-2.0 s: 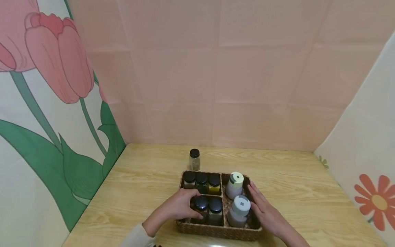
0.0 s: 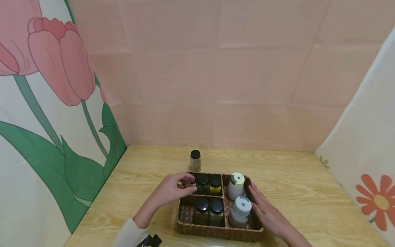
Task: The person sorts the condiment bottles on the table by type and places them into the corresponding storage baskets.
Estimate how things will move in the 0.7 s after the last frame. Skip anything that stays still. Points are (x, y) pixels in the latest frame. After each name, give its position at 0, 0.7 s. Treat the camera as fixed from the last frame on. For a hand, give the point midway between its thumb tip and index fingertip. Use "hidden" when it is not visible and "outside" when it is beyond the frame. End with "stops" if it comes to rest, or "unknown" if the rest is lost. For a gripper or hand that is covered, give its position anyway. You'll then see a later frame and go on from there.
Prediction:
left hand: (205, 183) (199, 169)

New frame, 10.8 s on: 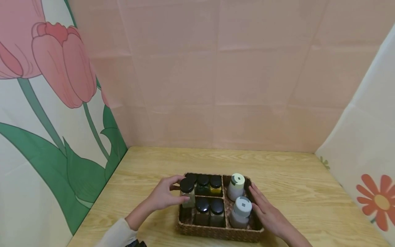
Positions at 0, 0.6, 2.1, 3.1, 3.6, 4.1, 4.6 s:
glass spice jar with black lid and pale contents: (188, 192) (188, 195) (187, 202) (187, 206) stops
left hand: (200, 189) (200, 192) (199, 199) (200, 202) (201, 204) stops

